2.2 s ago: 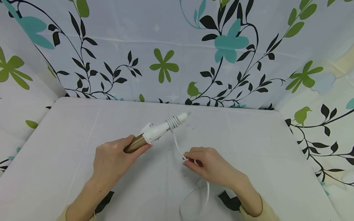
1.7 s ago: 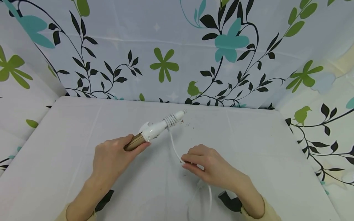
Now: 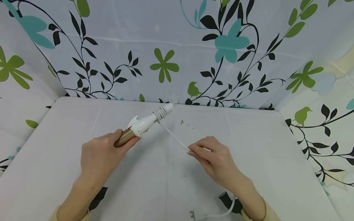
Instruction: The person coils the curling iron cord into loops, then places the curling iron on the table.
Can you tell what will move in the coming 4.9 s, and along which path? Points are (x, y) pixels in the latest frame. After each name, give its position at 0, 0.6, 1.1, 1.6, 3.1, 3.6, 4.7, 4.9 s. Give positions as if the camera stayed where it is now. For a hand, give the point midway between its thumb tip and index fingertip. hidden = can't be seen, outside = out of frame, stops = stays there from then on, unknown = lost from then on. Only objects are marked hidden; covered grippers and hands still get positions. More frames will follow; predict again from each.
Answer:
white and gold curling iron with cord: (144, 125) (161, 146) (163, 153) (169, 162) (173, 173) (174, 170) (172, 156) (167, 146)
left hand: (128, 143) (140, 157) (142, 162) (148, 165) (151, 168) (151, 165) (149, 157) (146, 152)
right hand: (185, 152) (186, 153) (187, 153) (194, 143) (199, 139) (198, 139) (189, 146) (189, 147)

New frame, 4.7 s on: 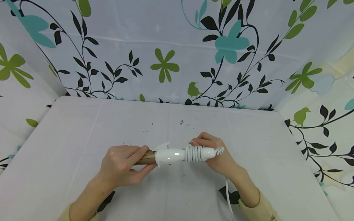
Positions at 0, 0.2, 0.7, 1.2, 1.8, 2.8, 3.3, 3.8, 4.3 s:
white and gold curling iron with cord: (172, 156) (168, 146) (159, 134) (150, 126) (149, 126) (150, 130) (155, 137) (167, 152) (174, 169)
left hand: (149, 156) (147, 151) (141, 143) (133, 140) (133, 141) (134, 148) (139, 153) (146, 161) (155, 168)
right hand: (189, 146) (189, 147) (186, 150) (184, 165) (185, 162) (191, 157) (202, 146) (200, 145) (198, 143)

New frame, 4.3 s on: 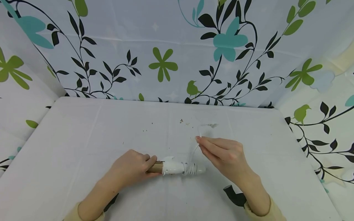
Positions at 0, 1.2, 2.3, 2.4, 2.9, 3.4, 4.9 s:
white and gold curling iron with cord: (173, 168) (182, 179) (169, 144) (168, 142) (163, 134) (158, 130) (156, 137)
left hand: (154, 168) (159, 170) (150, 151) (150, 151) (148, 146) (145, 144) (139, 153)
right hand: (196, 142) (188, 154) (197, 157) (195, 157) (191, 150) (186, 152) (188, 148)

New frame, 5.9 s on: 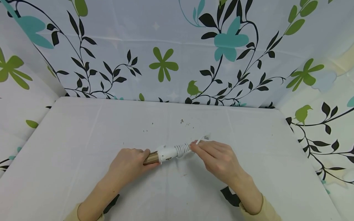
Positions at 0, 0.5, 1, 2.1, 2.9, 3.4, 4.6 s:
white and gold curling iron with cord: (168, 153) (172, 159) (178, 173) (181, 183) (181, 171) (175, 153) (163, 135)
left hand: (148, 164) (152, 166) (156, 172) (159, 177) (160, 170) (156, 159) (150, 151)
right hand: (192, 146) (192, 146) (193, 145) (193, 156) (186, 166) (186, 160) (186, 155)

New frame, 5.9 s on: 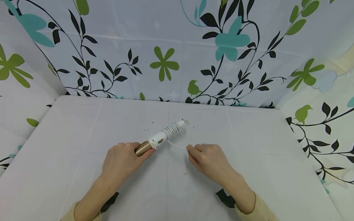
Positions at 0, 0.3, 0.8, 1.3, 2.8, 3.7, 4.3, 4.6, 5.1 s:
white and gold curling iron with cord: (160, 139) (161, 141) (165, 147) (172, 159) (179, 177) (175, 152) (172, 148) (173, 152) (173, 155)
left hand: (143, 156) (145, 156) (146, 162) (151, 170) (159, 175) (157, 162) (153, 162) (154, 165) (156, 165)
right hand: (188, 152) (186, 149) (188, 148) (192, 147) (186, 163) (182, 154) (179, 156) (182, 161) (182, 165)

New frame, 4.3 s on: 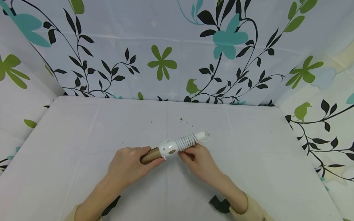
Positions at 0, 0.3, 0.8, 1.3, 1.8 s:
white and gold curling iron with cord: (171, 148) (171, 152) (171, 154) (169, 156) (168, 157)
right hand: (178, 156) (181, 161) (181, 164) (180, 166) (182, 170)

